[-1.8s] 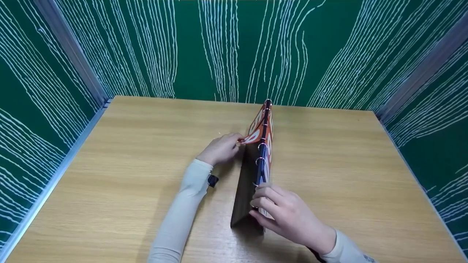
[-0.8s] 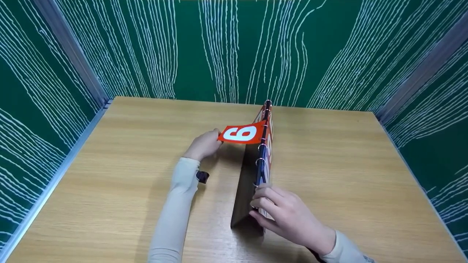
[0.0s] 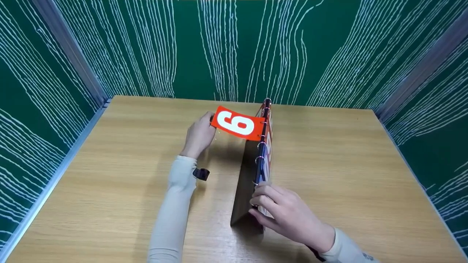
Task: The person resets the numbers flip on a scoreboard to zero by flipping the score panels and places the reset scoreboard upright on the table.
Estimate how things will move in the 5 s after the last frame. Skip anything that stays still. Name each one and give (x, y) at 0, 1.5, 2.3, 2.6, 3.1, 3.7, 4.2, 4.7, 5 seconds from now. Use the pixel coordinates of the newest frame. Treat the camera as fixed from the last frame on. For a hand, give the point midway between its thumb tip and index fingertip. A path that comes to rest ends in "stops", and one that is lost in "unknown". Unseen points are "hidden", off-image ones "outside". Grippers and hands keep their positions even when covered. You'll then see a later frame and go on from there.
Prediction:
red number card 9/0: (238, 123) (257, 105) (270, 147) stops
left hand: (226, 118) (266, 119) (278, 133) (278, 133) (278, 134) (278, 135) (278, 138) (275, 134) (264, 123)
right hand: (260, 205) (260, 205) (260, 206) (260, 205) (260, 206) (260, 206) (260, 213) stops

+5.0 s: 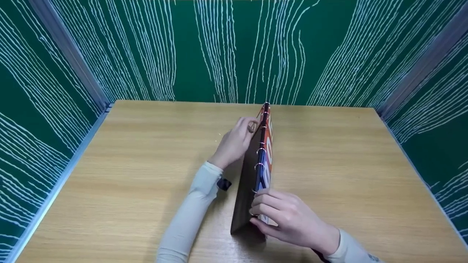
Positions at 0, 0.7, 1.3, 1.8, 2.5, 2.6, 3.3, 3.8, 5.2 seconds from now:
red number card 5/6: (258, 119) (258, 119) (257, 123) (257, 123) (254, 121) (251, 120) (244, 115) (243, 102) (284, 123)
left hand: (264, 124) (264, 127) (264, 131) (259, 138) (254, 129) (250, 127) (237, 121) (244, 105) (283, 118)

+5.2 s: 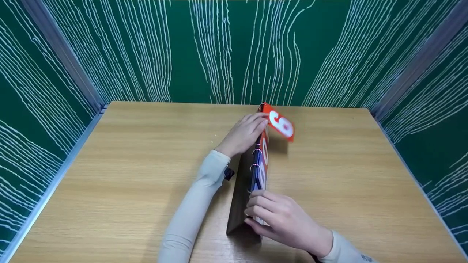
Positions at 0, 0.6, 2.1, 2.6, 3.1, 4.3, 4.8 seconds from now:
red number card 5/6: (279, 123) (269, 128) stops
left hand: (278, 119) (276, 119) (261, 116) (257, 131) (258, 134) (255, 135) (253, 135)

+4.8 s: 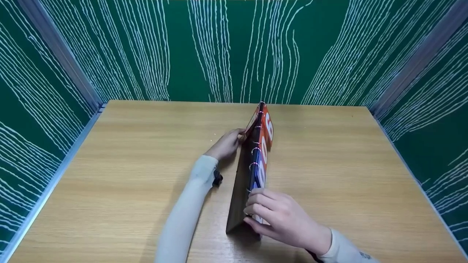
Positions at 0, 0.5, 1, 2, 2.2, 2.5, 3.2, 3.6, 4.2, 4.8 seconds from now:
red number card 6/7: (252, 122) (248, 120) (246, 120) (238, 105) (240, 100) (248, 94) (265, 84) (284, 93) (267, 127) (267, 127)
left hand: (252, 133) (248, 130) (241, 126) (230, 107) (236, 101) (252, 101) (273, 104) (278, 114) (277, 120) (276, 116)

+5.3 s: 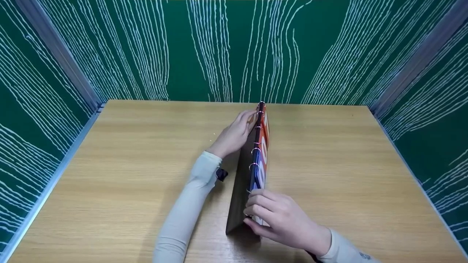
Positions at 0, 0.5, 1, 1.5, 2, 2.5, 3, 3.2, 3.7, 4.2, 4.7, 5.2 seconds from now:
red number card 7/8: (253, 121) (250, 124) (251, 122) (252, 121) (251, 122) (251, 121) (248, 117) (247, 117) (245, 120) (239, 111) (239, 101) (246, 93)
left hand: (263, 116) (255, 128) (257, 130) (257, 129) (257, 128) (257, 125) (251, 124) (249, 124) (243, 121) (230, 112) (225, 99) (245, 93)

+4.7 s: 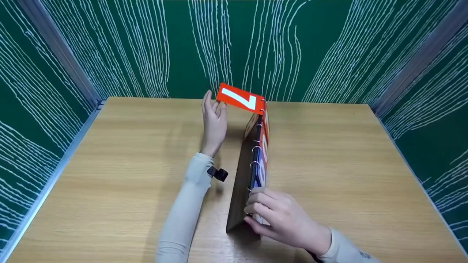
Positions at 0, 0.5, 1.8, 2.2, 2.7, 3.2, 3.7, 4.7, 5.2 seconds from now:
red number card 7/8: (240, 99) (247, 91) (285, 92) (288, 112) (268, 125) stops
left hand: (226, 96) (246, 91) (276, 113) (277, 114) (277, 116) (271, 113) (260, 119) (255, 128) (256, 129)

